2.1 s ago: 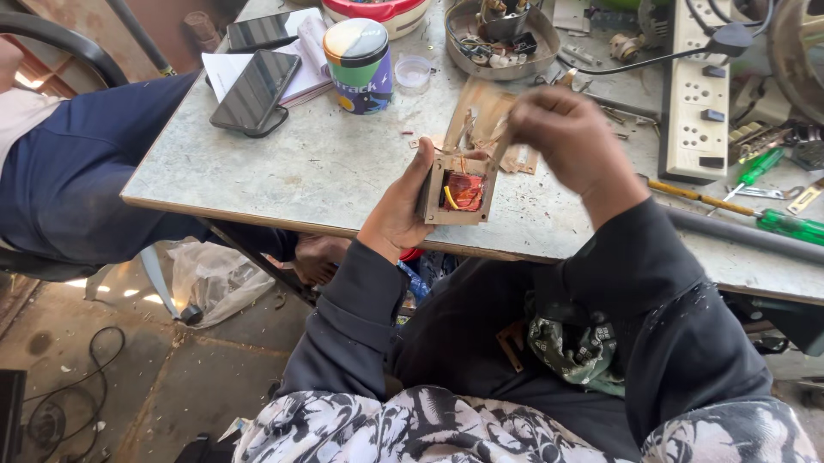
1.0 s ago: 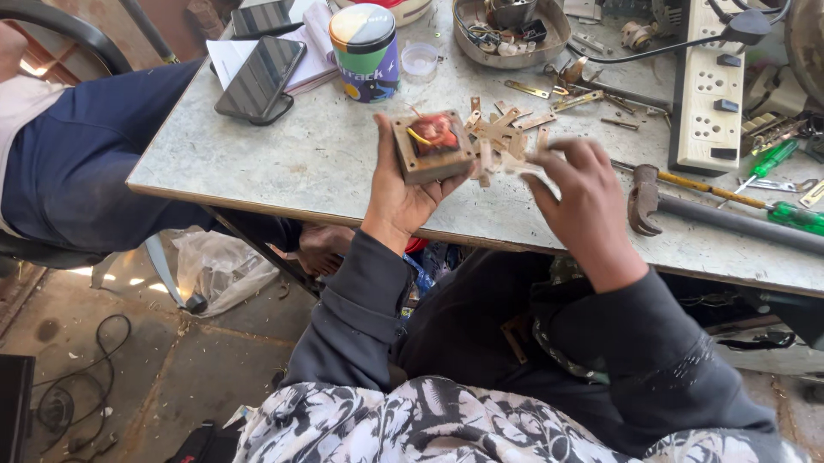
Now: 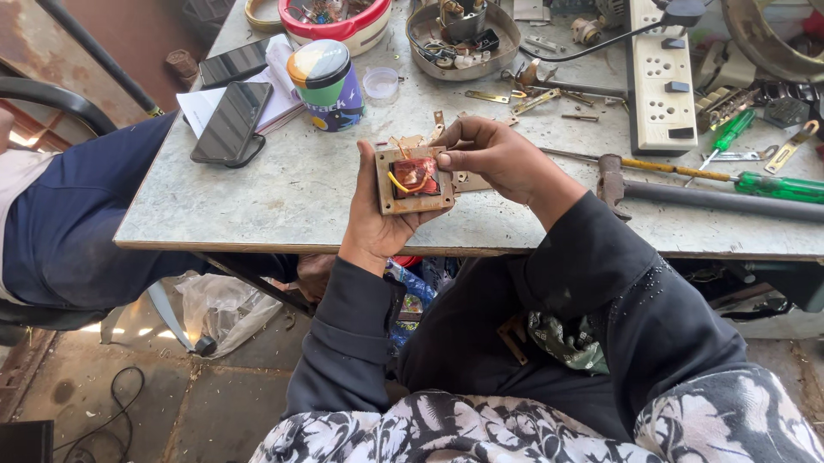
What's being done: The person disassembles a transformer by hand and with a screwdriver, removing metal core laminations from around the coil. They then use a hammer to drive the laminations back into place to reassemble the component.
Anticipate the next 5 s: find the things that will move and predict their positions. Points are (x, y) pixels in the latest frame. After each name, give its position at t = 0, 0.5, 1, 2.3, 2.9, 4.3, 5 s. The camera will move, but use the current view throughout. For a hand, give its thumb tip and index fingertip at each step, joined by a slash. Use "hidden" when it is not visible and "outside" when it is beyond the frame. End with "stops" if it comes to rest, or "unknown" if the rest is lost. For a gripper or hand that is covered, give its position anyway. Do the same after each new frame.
small transformer with copper coil: (415, 179) (416, 173) (423, 185) (396, 165) (403, 175) (419, 172) (397, 171)
left hand: (355, 145)/(430, 149) (358, 142)/(429, 144) (366, 146)/(434, 151) (336, 149)/(407, 143) (343, 145)/(410, 135) (365, 130)/(432, 129) (341, 129)/(409, 128)
right hand: (443, 158)/(437, 148) (439, 133)/(437, 135) (446, 150)/(445, 147) (426, 203)/(400, 179) (453, 134)/(449, 105) (502, 112)/(515, 51) (537, 378)/(527, 314)

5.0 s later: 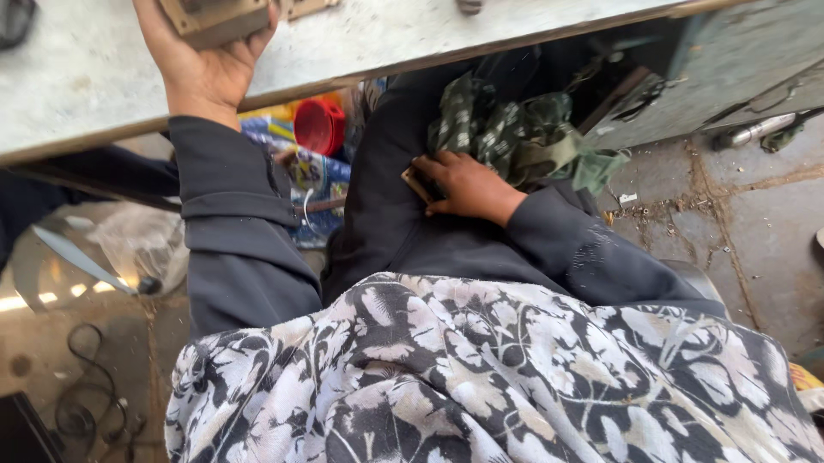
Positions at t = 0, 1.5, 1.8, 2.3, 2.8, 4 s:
small transformer with copper coil: (216, 15) outside (238, 4) outside outside (285, 13)
right hand: (433, 213)/(416, 160) outside outside (240, 2)/outside (256, 3)/outside outside

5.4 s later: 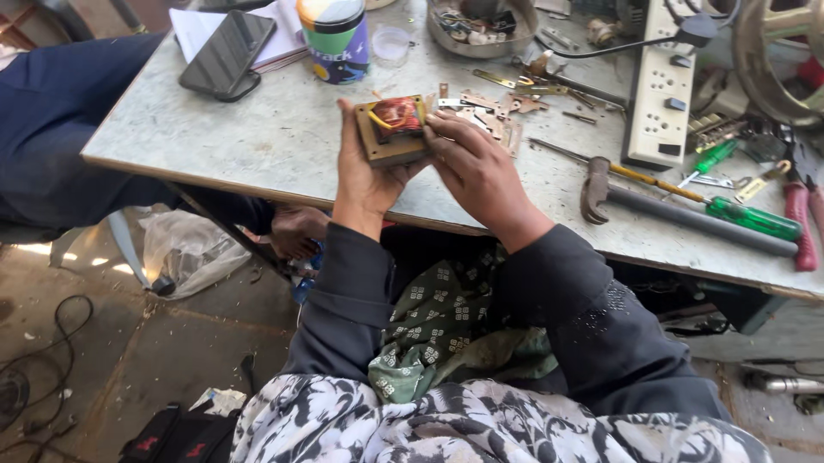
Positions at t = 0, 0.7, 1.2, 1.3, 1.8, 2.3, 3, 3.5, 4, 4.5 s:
small transformer with copper coil: (394, 129) (406, 123) (411, 125) (412, 125) (392, 119) (445, 160) (438, 174) (438, 161) (441, 173) (422, 200)
left hand: (335, 102)/(408, 97) (350, 103)/(415, 101) (358, 108)/(417, 100) (358, 109)/(416, 101) (335, 110)/(401, 93) (403, 116)/(454, 122) (410, 125)/(449, 130) (380, 114)/(452, 134) (448, 178)/(447, 127) (410, 164)/(420, 124)
right hand: (428, 159)/(426, 133) (424, 163)/(418, 134) (429, 161)/(429, 142) (430, 162)/(430, 145) (479, 124)/(481, 130) (479, 136)/(471, 131) (469, 153)/(462, 146) (462, 134)/(455, 144) (465, 163)/(464, 152) (434, 202)/(439, 170)

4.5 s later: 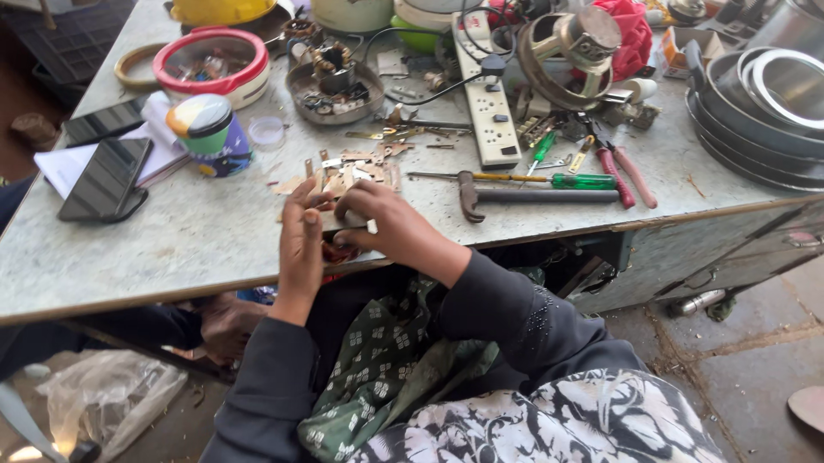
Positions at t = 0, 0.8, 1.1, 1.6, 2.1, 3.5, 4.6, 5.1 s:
small transformer with copper coil: (335, 239) (362, 198) (380, 183) (327, 190) (315, 184) (362, 225) (334, 197) (341, 199)
left hand: (311, 210)/(313, 176) (338, 224)/(322, 189) (308, 204)/(270, 165) (254, 166)/(338, 158) (245, 182)/(323, 162) (333, 192)/(377, 199) (274, 176)/(349, 175) (281, 177)/(352, 175)
right hand: (346, 237)/(341, 209) (374, 175)/(373, 169) (399, 161)/(399, 155) (326, 152)/(325, 135) (334, 213)/(334, 190) (377, 210)/(364, 194) (370, 207)/(367, 190) (353, 231)/(357, 156)

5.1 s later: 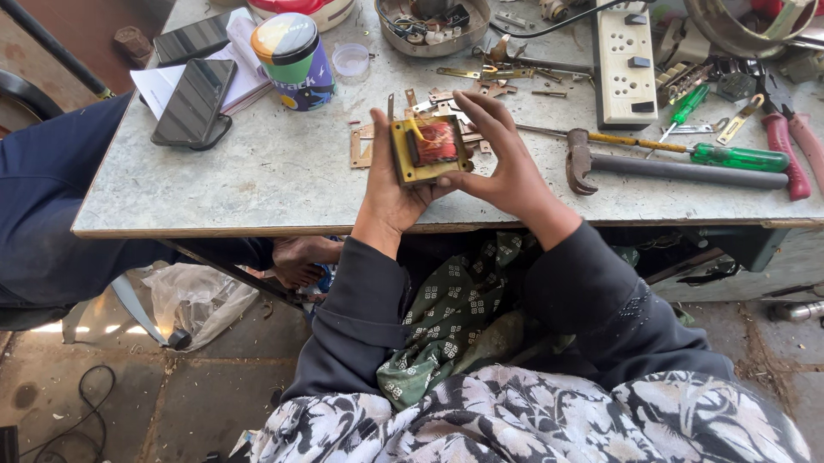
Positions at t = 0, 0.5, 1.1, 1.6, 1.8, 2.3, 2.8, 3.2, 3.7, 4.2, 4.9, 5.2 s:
small transformer with copper coil: (429, 148) (438, 162) (468, 160) (453, 159) (450, 152) (447, 157) (442, 153) (454, 168) (433, 156) (442, 165) (453, 162) (452, 165)
claw hammer: (657, 168) (657, 168) (657, 168) (673, 160) (692, 137) (520, 167) (589, 114) (534, 170) (592, 177) (599, 187) stops
left hand: (366, 116)/(443, 120) (385, 114)/(453, 132) (485, 190)/(455, 128) (460, 187)/(442, 119) (454, 177)/(435, 117) (462, 180)/(435, 113) (457, 174)/(431, 113) (482, 193)/(444, 119) (399, 148)/(416, 105) (431, 170)/(435, 119) (456, 180)/(443, 124) (452, 181)/(441, 125)
right hand: (439, 188)/(456, 98) (447, 197)/(461, 126) (486, 237)/(497, 139) (634, 158)/(635, 133) (648, 156)/(658, 114) (541, 182)/(529, 140) (590, 120)/(602, 59) (522, 166)/(515, 123) (483, 161)/(497, 102) (448, 214)/(469, 114) (460, 195)/(482, 103) (460, 207)/(471, 155)

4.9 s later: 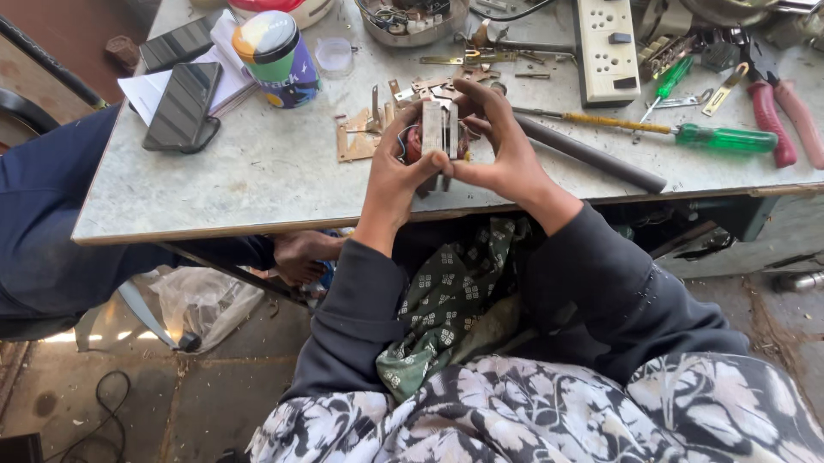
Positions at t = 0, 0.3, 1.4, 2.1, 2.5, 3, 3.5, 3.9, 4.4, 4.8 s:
small transformer with copper coil: (435, 139) (434, 142) (446, 151) (449, 158) (449, 150) (444, 144) (445, 139) (439, 140) (418, 134) (400, 121)
claw hammer: (569, 147) (569, 147) (569, 147) (569, 147) (534, 134) (526, 153) (560, 122) (524, 173) (561, 174) (553, 209)
left hand: (438, 156)/(425, 103) (434, 157)/(424, 105) (455, 184)/(441, 113) (459, 200)/(447, 120) (462, 187)/(434, 115) (462, 182)/(428, 111) (464, 182)/(424, 109) (463, 179)/(421, 109) (432, 154)/(396, 105) (351, 126)/(407, 114)
right hand: (443, 170)/(460, 78) (444, 184)/(450, 130) (452, 184)/(465, 114) (472, 201)/(496, 91) (571, 164)/(574, 132) (597, 207)/(565, 156) (614, 202)/(581, 147) (606, 225)/(572, 174) (621, 242)/(597, 197) (590, 254)/(592, 201)

